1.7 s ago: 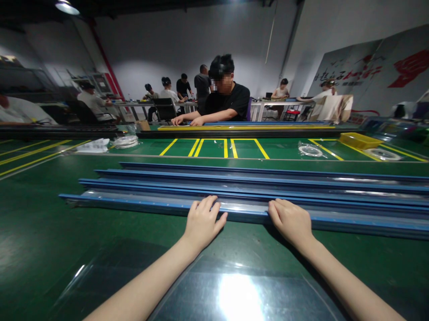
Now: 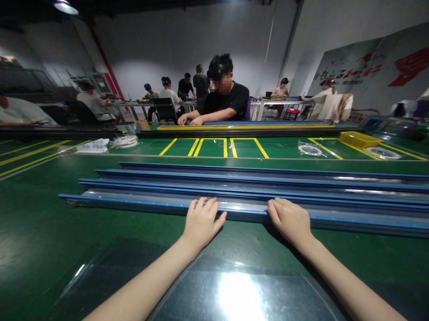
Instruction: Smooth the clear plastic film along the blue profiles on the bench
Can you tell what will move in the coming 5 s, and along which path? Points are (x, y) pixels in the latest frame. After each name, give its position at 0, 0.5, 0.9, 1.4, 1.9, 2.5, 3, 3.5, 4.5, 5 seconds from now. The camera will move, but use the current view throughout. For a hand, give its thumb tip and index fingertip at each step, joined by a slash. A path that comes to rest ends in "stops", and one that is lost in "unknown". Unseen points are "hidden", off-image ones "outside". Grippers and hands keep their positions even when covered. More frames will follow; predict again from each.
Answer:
blue channel profile with clear film: (238, 207) (238, 207) (238, 207) (238, 207) (235, 208) (245, 209) (260, 209) stops
left hand: (224, 212)/(220, 207) (224, 212)/(220, 208) (224, 212)/(219, 210) (223, 211)/(219, 212) (220, 210)/(221, 210) (229, 221)/(235, 209) (228, 215)/(223, 203) (228, 216)/(218, 212) stops
right hand: (270, 202)/(273, 214) (270, 203)/(274, 213) (269, 203)/(274, 213) (260, 200)/(268, 209) (232, 196)/(238, 205) (254, 197)/(259, 207) (290, 197)/(295, 210) (275, 191)/(280, 205) (267, 198)/(272, 210) (266, 198)/(272, 210)

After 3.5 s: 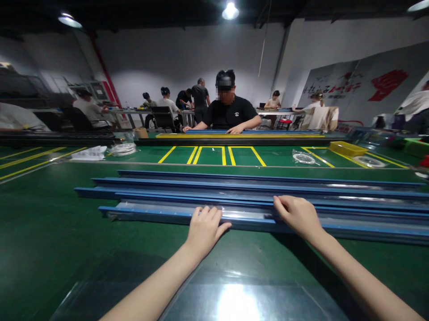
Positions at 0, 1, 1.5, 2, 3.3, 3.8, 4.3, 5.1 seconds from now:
left hand: (229, 225)/(220, 222) (231, 224)/(220, 222) (230, 224)/(219, 222) (231, 225)/(220, 221) (230, 224)/(224, 212) stops
right hand: (275, 199)/(280, 212) (267, 206)/(272, 218) (266, 206)/(273, 218) (261, 218)/(256, 213) stops

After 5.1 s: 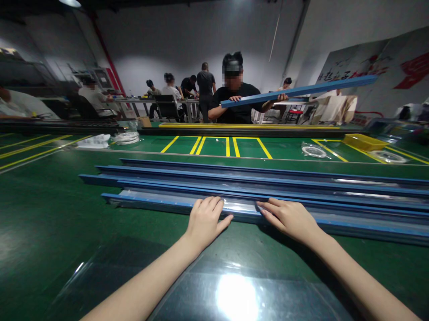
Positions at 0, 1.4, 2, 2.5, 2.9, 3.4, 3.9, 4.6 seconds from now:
left hand: (231, 215)/(225, 205) (229, 214)/(219, 213) stops
right hand: (263, 211)/(257, 205) (263, 220)/(269, 219) (263, 219)/(271, 219) (262, 220)/(269, 217) (262, 220)/(268, 217) (261, 220)/(267, 217) (262, 220)/(268, 217) (263, 220)/(264, 215)

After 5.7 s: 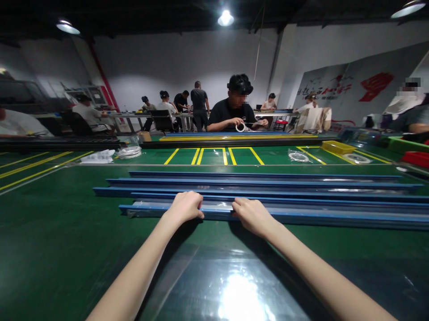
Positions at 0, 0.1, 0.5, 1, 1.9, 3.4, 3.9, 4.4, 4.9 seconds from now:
blue channel profile with clear film: (258, 211) (258, 213) (268, 222) (269, 218) (262, 216) (257, 218) (278, 219) (289, 217) (303, 218)
left hand: (203, 217)/(198, 209) (204, 221)/(199, 212) (208, 223)/(203, 217) (190, 225)/(189, 217) (179, 223)/(181, 215) (157, 221)/(160, 212) (191, 221)/(194, 213) (274, 212)/(265, 208) (271, 210)/(263, 209)
right hand: (236, 212)/(237, 213) (238, 215)/(239, 216) (256, 223)/(258, 226) (254, 222)/(254, 220) (221, 223)/(220, 223) (194, 231)/(188, 212) (242, 223)/(233, 208) (286, 214)/(280, 204) (288, 216)/(281, 202)

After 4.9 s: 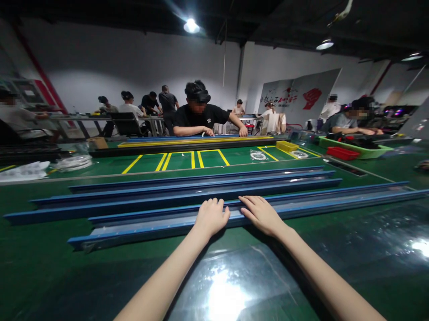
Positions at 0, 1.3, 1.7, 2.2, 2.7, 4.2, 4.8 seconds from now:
blue channel profile with clear film: (253, 210) (224, 213) (214, 209) (207, 202) (203, 196) stops
blue channel profile with clear film: (206, 193) (206, 193) (206, 193) (205, 190) (205, 185) stops
blue channel profile with clear film: (208, 182) (208, 182) (208, 182) (207, 179) (207, 174) (210, 173) (210, 172)
left hand: (226, 207)/(222, 208) (148, 215)/(150, 210) (152, 206)/(153, 202) (149, 199)/(150, 197) (147, 192)/(149, 190) (209, 173)/(205, 168) (208, 170)/(204, 167)
right hand: (241, 210)/(237, 199) (258, 194)/(257, 201) (254, 193)/(249, 188) (248, 188)/(246, 188) (243, 184)/(241, 184) (217, 173)/(218, 168) (214, 171)/(221, 169)

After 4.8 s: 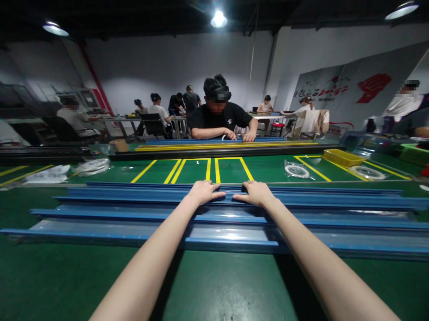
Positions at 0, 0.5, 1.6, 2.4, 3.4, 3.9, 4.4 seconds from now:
blue channel profile with clear film: (228, 194) (215, 184) (211, 285) (195, 284) (159, 290) (137, 296) (142, 279)
left hand: (225, 194)/(220, 185) (213, 189)/(206, 170) (197, 291)/(189, 253) (159, 273)/(166, 252) (217, 286)/(221, 266) (177, 275)/(182, 261) (150, 264)/(160, 249)
right hand: (233, 196)/(244, 191) (225, 190)/(240, 176) (215, 304)/(235, 263) (322, 281)/(317, 261) (237, 282)/(239, 270) (213, 297)/(214, 276) (301, 268)/(300, 268)

